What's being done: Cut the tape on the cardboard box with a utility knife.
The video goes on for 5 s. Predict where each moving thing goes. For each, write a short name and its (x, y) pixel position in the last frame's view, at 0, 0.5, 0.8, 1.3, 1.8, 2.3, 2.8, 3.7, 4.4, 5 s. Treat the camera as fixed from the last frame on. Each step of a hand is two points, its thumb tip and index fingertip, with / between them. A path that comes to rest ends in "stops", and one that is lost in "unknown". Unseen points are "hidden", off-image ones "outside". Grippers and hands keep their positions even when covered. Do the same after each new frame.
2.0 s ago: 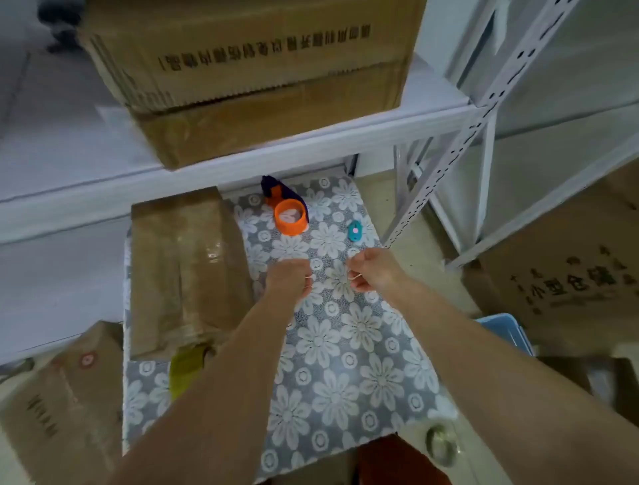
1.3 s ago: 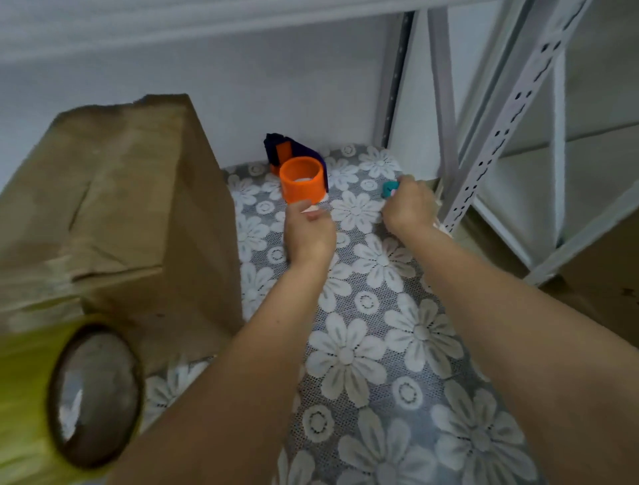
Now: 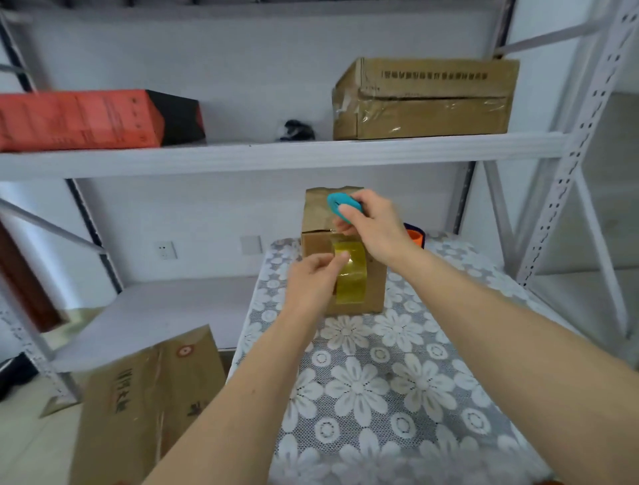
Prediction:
small teal utility knife: (344, 206) (341, 219) (349, 218) (350, 227) (350, 233) (348, 233) (348, 234) (372, 237) (380, 305) (382, 337)
yellowish roll of clear tape: (350, 273) (352, 279) (350, 275) (349, 273) (353, 274) (351, 275) (350, 276) (345, 281) (340, 348) (329, 349)
left hand: (350, 248)/(349, 258) (347, 247)/(347, 270) (350, 247)/(352, 268) (343, 251)/(342, 253) (347, 252)/(346, 254) (350, 258)/(350, 260) (349, 259)/(348, 261) (344, 260)/(343, 263) (349, 355)/(341, 353) (319, 269)/(313, 226)
right hand: (343, 207)/(341, 203) (338, 219)/(337, 218) (346, 220)/(344, 218) (346, 225)/(338, 214) (345, 231)/(340, 230) (339, 234)/(344, 235) (338, 236)/(343, 235) (364, 239)/(369, 238) (383, 303)/(379, 302) (372, 262)/(383, 251)

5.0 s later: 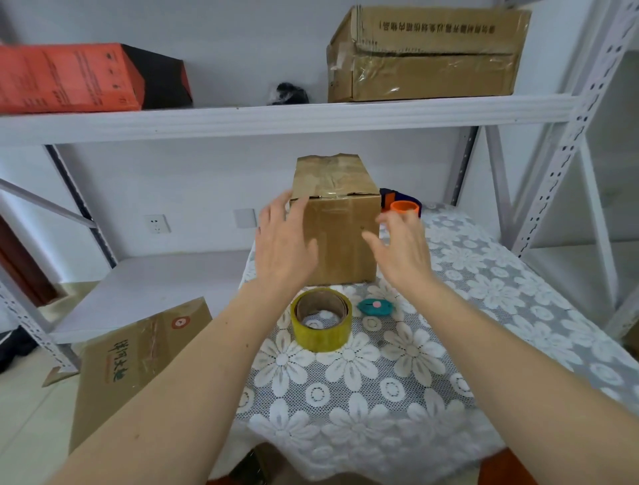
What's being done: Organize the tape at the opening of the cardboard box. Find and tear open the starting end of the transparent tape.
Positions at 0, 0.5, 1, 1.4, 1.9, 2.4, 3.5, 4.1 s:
left hand: (310, 237)/(304, 192) (293, 233)/(309, 186) (295, 229)/(307, 190) (294, 230)/(307, 191) (296, 229)/(308, 194) (296, 229)/(308, 194) (288, 255)/(296, 245) (289, 289)/(300, 280)
right hand: (365, 231)/(377, 219) (316, 191)/(342, 178) (314, 211)/(341, 182) (327, 194)/(341, 182) (327, 209)/(343, 183) (334, 205)/(343, 183) (393, 250)/(369, 252) (401, 290)/(374, 298)

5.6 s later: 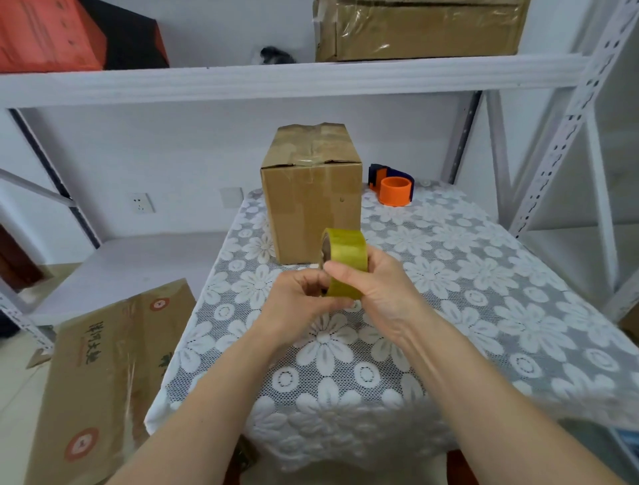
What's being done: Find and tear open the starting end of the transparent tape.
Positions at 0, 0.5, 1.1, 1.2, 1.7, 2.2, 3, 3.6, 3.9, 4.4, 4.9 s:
yellowish roll of clear tape: (343, 262) (328, 266) (329, 259) (329, 258) (331, 259) (333, 261) (333, 264) (328, 260) (332, 262) (330, 261) (324, 265)
left hand: (352, 306)/(350, 292) (335, 304)/(335, 279) (336, 296)/(333, 280) (336, 297)/(332, 282) (338, 298)/(335, 279) (340, 294)/(336, 278) (339, 290)/(331, 275) (326, 270)/(328, 265) (327, 268)/(332, 269) (325, 263)/(330, 267) (314, 250)/(331, 274)
right hand: (319, 272)/(326, 255) (344, 241)/(309, 257) (332, 241)/(304, 251) (333, 243)/(305, 252) (317, 257)/(313, 259) (316, 262)/(309, 257) (329, 253)/(309, 260) (330, 251)/(306, 255) (338, 249)/(310, 258) (327, 257)/(310, 256) (318, 269)/(301, 264)

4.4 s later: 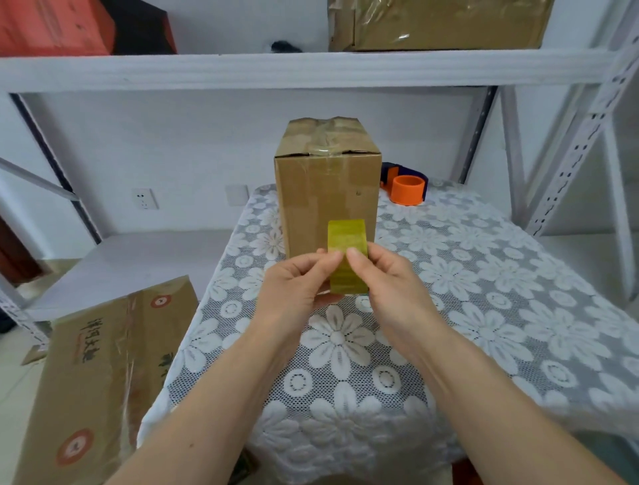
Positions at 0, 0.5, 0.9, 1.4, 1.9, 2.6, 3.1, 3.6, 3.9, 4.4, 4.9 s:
yellowish roll of clear tape: (347, 256) (342, 260) (352, 259) (351, 261) (360, 262) (364, 262) (363, 261) (365, 259) (363, 262) (361, 260) (356, 260)
left hand: (344, 257)/(348, 263) (334, 242)/(350, 269) (345, 261)/(349, 253) (343, 253)/(340, 268) (362, 282)/(358, 258) (363, 287)/(360, 262) (361, 284)/(352, 268) (362, 291)/(357, 274) (367, 294)/(360, 284) (363, 286)/(358, 275) (362, 280)/(353, 273)
right hand: (347, 251)/(327, 249) (337, 263)/(318, 257) (350, 253)/(328, 253) (353, 251)/(328, 260) (370, 241)/(339, 258) (356, 247)/(342, 256) (348, 253)/(343, 253) (353, 270)/(341, 254) (348, 250)/(338, 256) (358, 245)/(343, 252) (365, 242)/(334, 257)

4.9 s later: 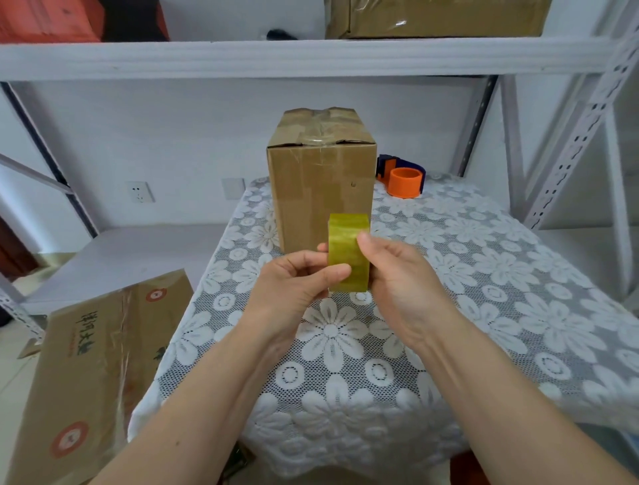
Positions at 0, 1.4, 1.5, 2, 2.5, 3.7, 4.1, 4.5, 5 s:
yellowish roll of clear tape: (348, 252) (341, 274) (344, 274) (342, 271) (346, 271) (348, 255) stops
left hand: (354, 272)/(346, 265) (334, 264)/(349, 261) (334, 254)/(349, 267) (338, 248)/(341, 277) (340, 253)/(348, 276) (342, 269)/(350, 251) (343, 272)/(352, 253) stops
right hand: (357, 234)/(326, 249) (343, 252)/(336, 261) (348, 244)/(340, 259) (353, 234)/(345, 245) (354, 233)/(345, 247) (342, 257)/(339, 250) (342, 261)/(336, 247) (343, 258)/(337, 244) (343, 260)/(342, 255)

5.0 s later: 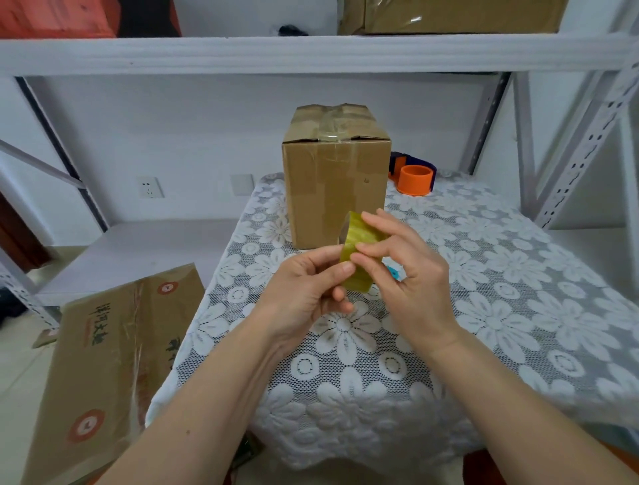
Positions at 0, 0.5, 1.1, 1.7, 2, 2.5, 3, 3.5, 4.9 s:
yellowish roll of clear tape: (362, 250) (362, 250) (360, 254) (359, 254) (359, 253) (353, 253) (338, 229) (337, 220) (337, 226)
left hand: (356, 268)/(367, 252) (356, 267)/(366, 249) (357, 269)/(365, 250) (357, 272)/(370, 251) (355, 270)/(365, 248) (353, 269)/(365, 251) (351, 255)/(358, 239) (348, 257)/(354, 235) (352, 258)/(358, 240)
right hand: (358, 255)/(357, 250) (356, 251)/(355, 225) (357, 255)/(352, 240) (357, 256)/(356, 255) (355, 251)/(353, 243) (362, 250)/(361, 257) (350, 251)/(352, 252) stops

